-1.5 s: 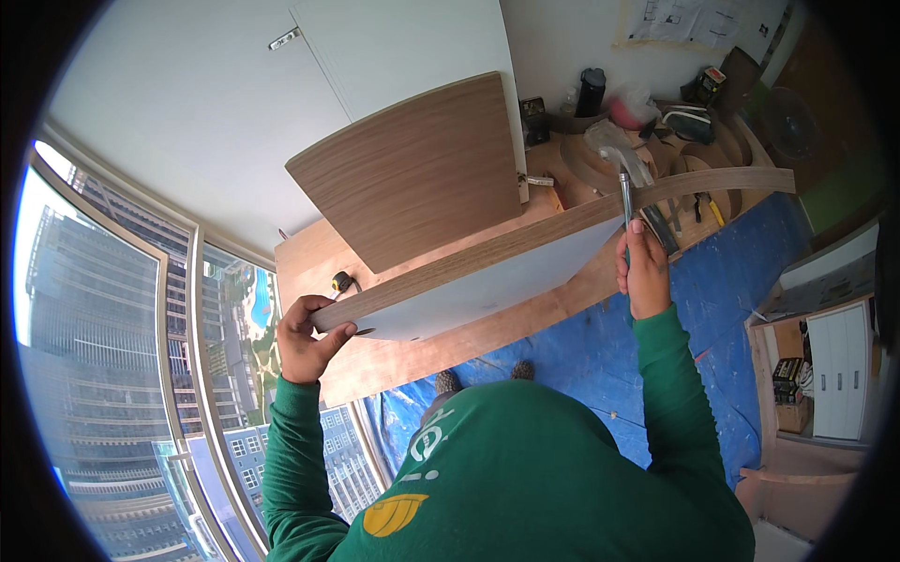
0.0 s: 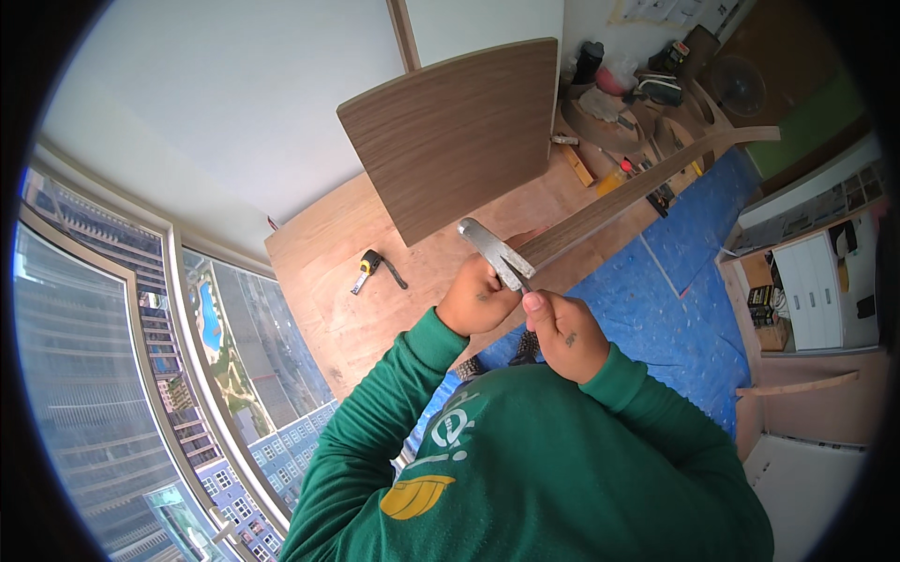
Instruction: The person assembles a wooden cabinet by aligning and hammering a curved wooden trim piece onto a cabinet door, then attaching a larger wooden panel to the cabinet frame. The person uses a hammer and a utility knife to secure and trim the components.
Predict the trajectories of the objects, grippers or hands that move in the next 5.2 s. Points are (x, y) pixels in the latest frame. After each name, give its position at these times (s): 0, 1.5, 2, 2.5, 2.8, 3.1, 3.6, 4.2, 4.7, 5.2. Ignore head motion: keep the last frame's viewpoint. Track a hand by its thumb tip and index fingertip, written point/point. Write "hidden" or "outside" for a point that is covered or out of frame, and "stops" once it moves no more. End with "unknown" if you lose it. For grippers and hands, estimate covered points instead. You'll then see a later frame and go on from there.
claw hammer: (515, 274) (554, 246) (584, 224) (660, 167) (654, 173) (590, 207) (499, 248) (512, 257) (537, 245) (582, 304)
left hand: (517, 288)/(535, 240) (509, 288)/(537, 241) (504, 291)/(538, 241) (506, 284)/(532, 237) (517, 282)/(542, 237) (518, 280)/(542, 232) (531, 282)/(543, 238) (538, 281)/(551, 234) (535, 281)/(552, 239) (533, 277)/(550, 230)
right hand: (529, 295)/(529, 317) (566, 262)/(559, 293) (604, 241)/(596, 281) (670, 189)/(660, 216) (660, 203)/(653, 219) (599, 245)/(605, 260) (530, 293)/(536, 298) (543, 294)/(551, 310) (557, 291)/(565, 317) (594, 343)/(603, 361)

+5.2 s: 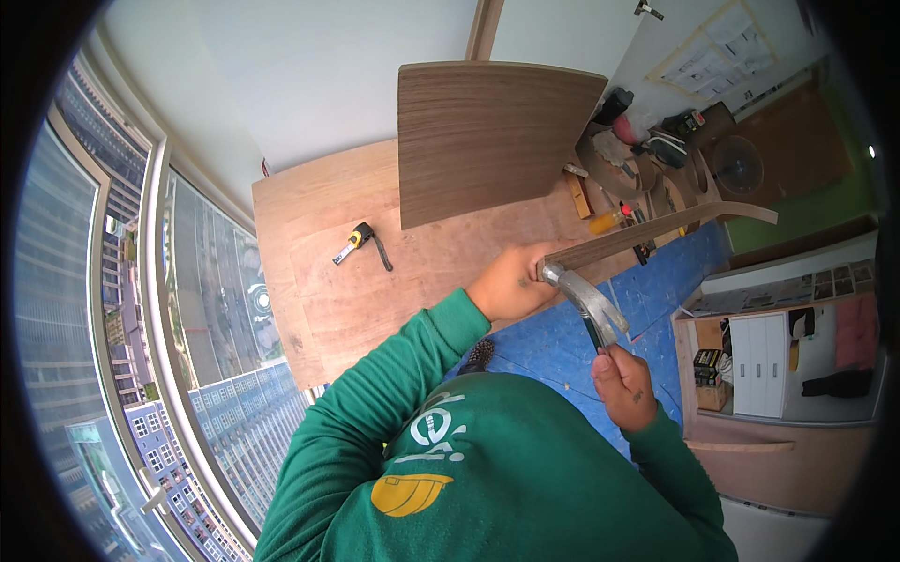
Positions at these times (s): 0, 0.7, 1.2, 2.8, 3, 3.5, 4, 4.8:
claw hammer: (591, 320) (616, 297) (599, 279) (690, 221) (702, 213) (708, 244) (747, 232) (605, 252)
left hand: (552, 286)/(578, 246) (551, 287)/(570, 265) (550, 287)/(573, 254) (536, 304)/(568, 263) (534, 305)/(567, 264) (540, 312)/(573, 270) (537, 318)/(568, 274) (538, 311)/(574, 270)
right hand: (598, 357)/(598, 376) (620, 345)/(610, 373) (608, 323)/(595, 348) (692, 239)/(687, 264) (704, 228)/(698, 252) (708, 254)/(698, 270) (740, 241)/(727, 258) (631, 283)/(623, 310)

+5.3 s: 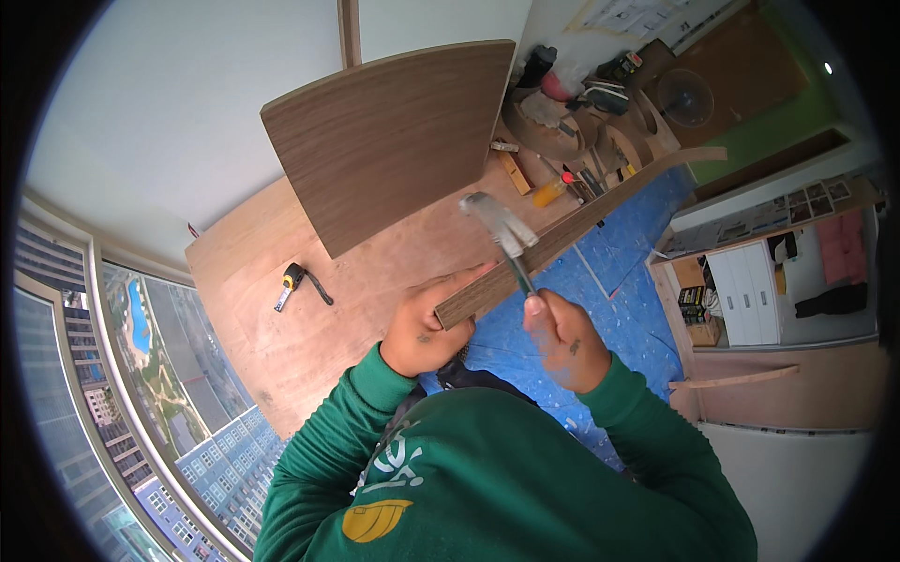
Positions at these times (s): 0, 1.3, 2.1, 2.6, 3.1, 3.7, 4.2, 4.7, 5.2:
claw hammer: (515, 257) (530, 226) (598, 199) (653, 172) (654, 159) (574, 197) (519, 242) (456, 274) (439, 303)
left hand: (461, 322)/(488, 270) (466, 314)/(485, 260) (453, 315)/(482, 263) (447, 309)/(474, 261) (455, 319)/(481, 271) (449, 320)/(482, 266) (459, 317)/(484, 262) (471, 313)/(487, 264) (480, 320)/(487, 263)
right hand: (541, 296)/(542, 319) (543, 268)/(538, 298) (606, 222)/(597, 258) (655, 185)/(647, 210) (656, 174)/(647, 195) (593, 219)/(588, 253) (538, 268)/(537, 299) (480, 307)/(490, 333) (469, 327)/(484, 346)

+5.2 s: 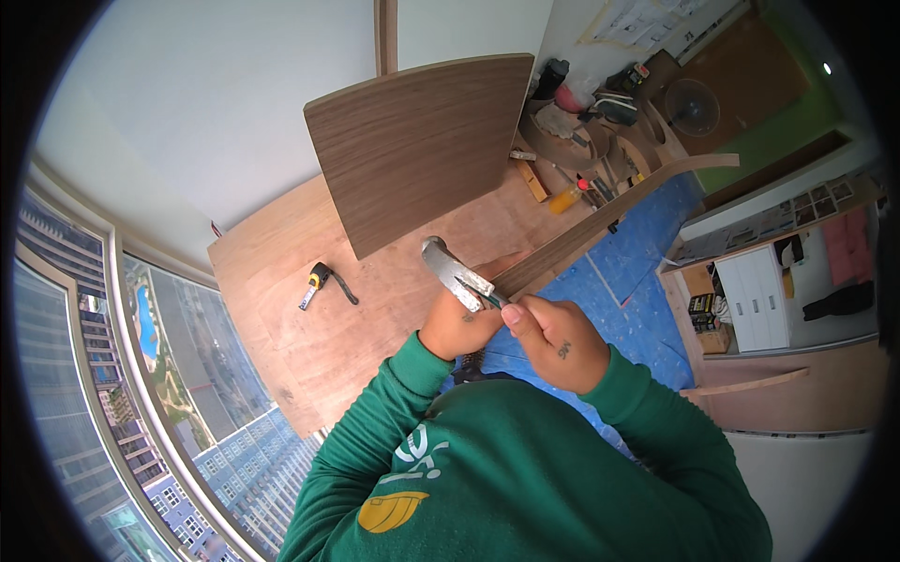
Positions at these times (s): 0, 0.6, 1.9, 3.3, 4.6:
claw hammer: (478, 287) (547, 250) (647, 161) (589, 217) (555, 290)
wood-grain panel with overhanging edge trim: (572, 242) (576, 237) (556, 230) (537, 261) (524, 276)
left hand: (512, 306)/(519, 254) (501, 309)/(521, 259) (483, 305)/(512, 255) (510, 311)/(533, 262) (523, 321)/(537, 277)
right hand: (508, 307)/(518, 328) (563, 270)/(561, 297) (655, 171)/(656, 207) (599, 237)/(599, 283) (563, 333)/(555, 365)

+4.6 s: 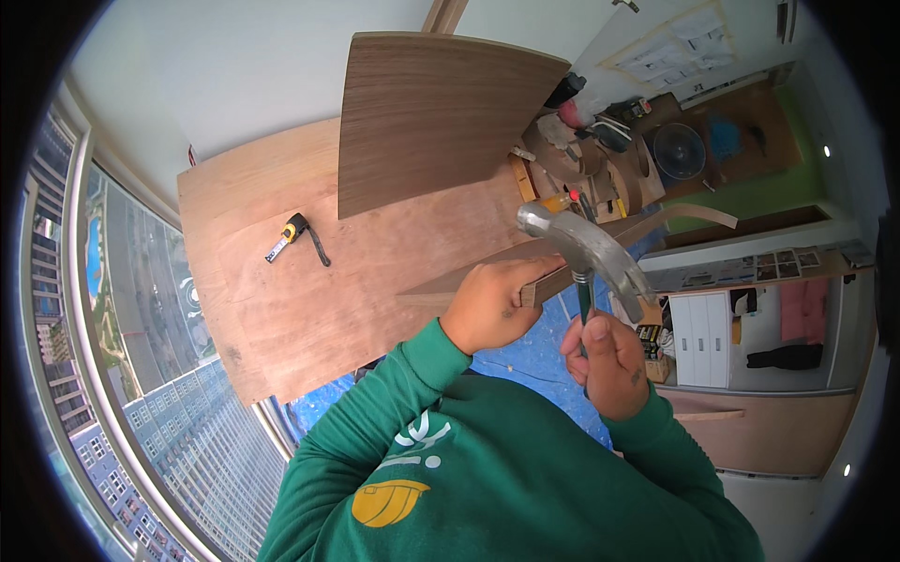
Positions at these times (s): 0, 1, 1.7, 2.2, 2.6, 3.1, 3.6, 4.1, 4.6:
claw hammer: (584, 281) (614, 328) (577, 321) (565, 359) (545, 374) (558, 248) (544, 215) (570, 227) (570, 227)
wood-grain panel with overhanging edge trim: (541, 264) (551, 252) (568, 254) (589, 242) (577, 239) (532, 232) (527, 243) (551, 234) (534, 241)
left hand: (531, 309)/(554, 267) (523, 297)/(558, 248) (519, 304)/(553, 255) (498, 292)/(526, 252) (477, 293)/(496, 252) (488, 277)/(418, 243) (487, 287)/(411, 266) (485, 305)/(424, 305) (792, 278)/(780, 265)
right hand: (590, 323)/(566, 355) (603, 360)/(586, 383) (594, 354)/(577, 381) (567, 377)/(556, 392) (531, 383)/(530, 390) (559, 266)/(558, 268) (549, 226)/(550, 221) (600, 231)/(586, 212) (597, 229)/(588, 214)

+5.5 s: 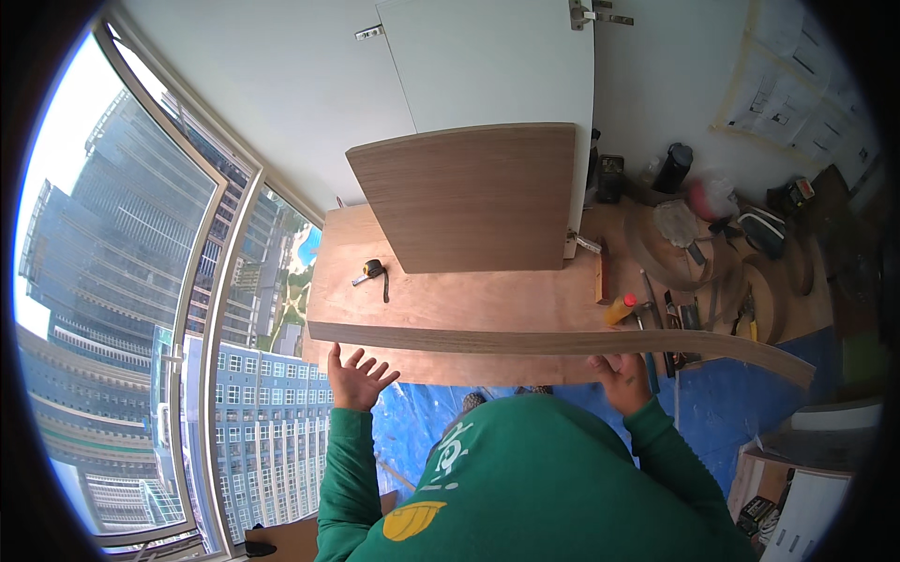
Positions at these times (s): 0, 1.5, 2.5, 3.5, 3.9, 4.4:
wood-grain panel with overhanging edge trim: (475, 343) (447, 395) (345, 352) (428, 279) (450, 271) (445, 300)
left hand: (333, 344)/(360, 350) (334, 379)/(366, 370) (255, 405)/(255, 369) (317, 307)/(333, 290) (337, 297)/(352, 298) (326, 313)/(349, 308)
right hand: (589, 360)/(602, 333) (587, 353)/(607, 372) (447, 275)/(460, 287) (587, 280)/(588, 265) (580, 298)/(585, 284) (538, 325)/(541, 302)

